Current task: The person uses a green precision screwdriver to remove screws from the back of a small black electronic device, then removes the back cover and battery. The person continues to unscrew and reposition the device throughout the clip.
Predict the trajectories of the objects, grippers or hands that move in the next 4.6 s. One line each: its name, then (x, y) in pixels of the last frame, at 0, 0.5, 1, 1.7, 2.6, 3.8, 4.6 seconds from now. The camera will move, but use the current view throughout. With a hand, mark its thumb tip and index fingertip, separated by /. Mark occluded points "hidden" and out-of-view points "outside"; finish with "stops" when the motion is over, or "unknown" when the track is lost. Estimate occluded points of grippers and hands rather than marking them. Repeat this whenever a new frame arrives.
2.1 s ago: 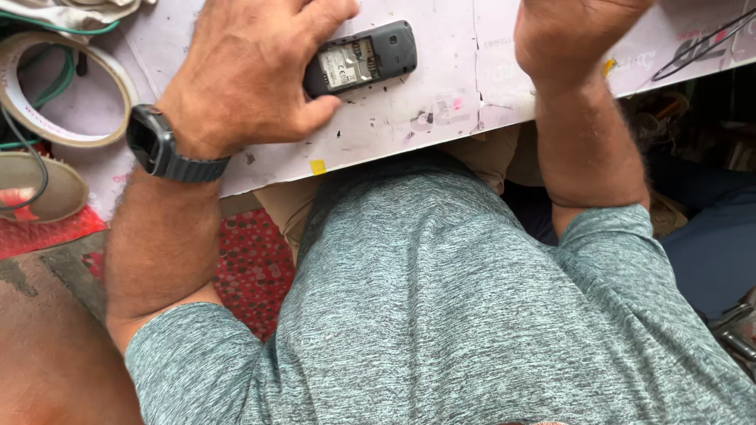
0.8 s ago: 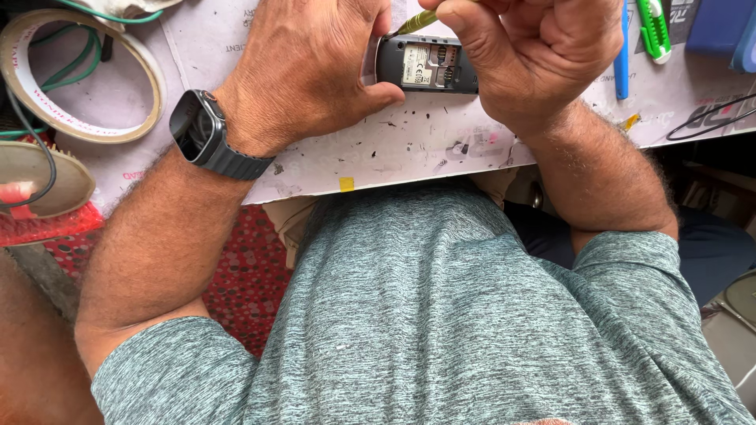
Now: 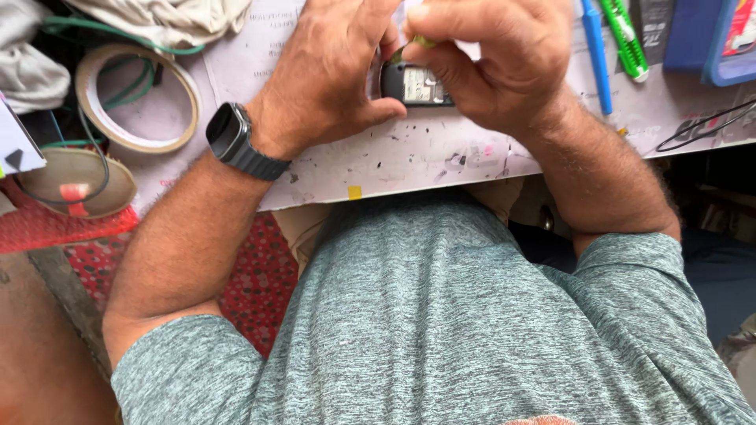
green precision screwdriver: (416, 44) hidden hidden (404, 57) (409, 55) (411, 60) hidden
left hand: (397, 109)/(394, 17) (403, 118)/outside (398, 119)/outside (401, 115)/outside (400, 119)/outside (398, 119)/outside (399, 117)/outside
right hand: (408, 54)/(421, 22) (405, 63)/(402, 33) (408, 76)/(407, 43) (411, 70)/(404, 34) (407, 67)/(398, 33) (412, 75)/(407, 45) (411, 69)/(401, 47)

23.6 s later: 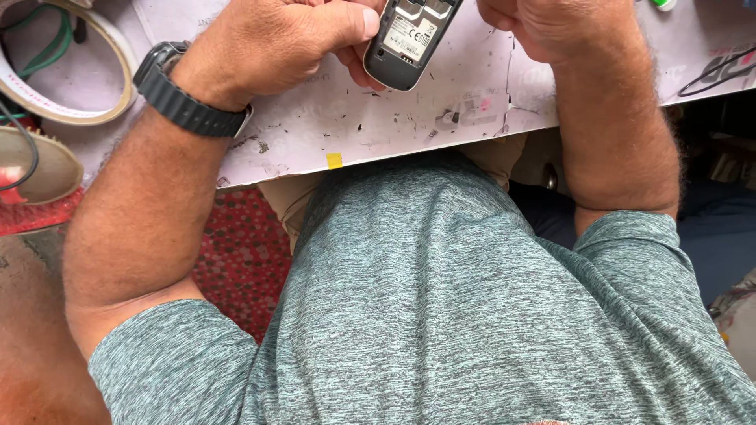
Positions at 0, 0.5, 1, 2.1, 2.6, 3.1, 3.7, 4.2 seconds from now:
small black mobile phone: (413, 29) (406, 39) (424, 31) (427, 27) (422, 52) outside outside outside
green precision screwdriver: hidden hidden hidden outside (573, 8) (604, 34) stops
left hand: (368, 23)/(385, 28) (381, 20)/(387, 27) (381, 44)/(398, 40) (387, 58)/(421, 14) (402, 45)/(425, 10) outside outside (393, 5)/outside

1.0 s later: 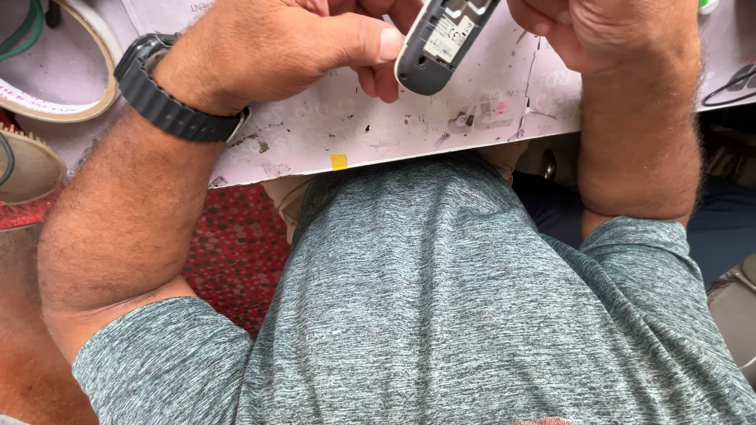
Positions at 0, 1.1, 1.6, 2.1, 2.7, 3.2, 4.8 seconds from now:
small black mobile phone: (446, 35) (450, 30) (443, 60) outside outside outside outside
green precision screwdriver: hidden outside (624, 30) (661, 69) stops
left hand: (398, 48)/(417, 42) (403, 62)/(444, 14) (423, 54)/(451, 15) outside outside (412, 1)/outside outside
right hand: outside/(586, 14) (538, 24)/(578, 2) (452, 35)/outside (448, 34)/outside (443, 41)/(423, 14) (439, 51)/outside (434, 20)/outside

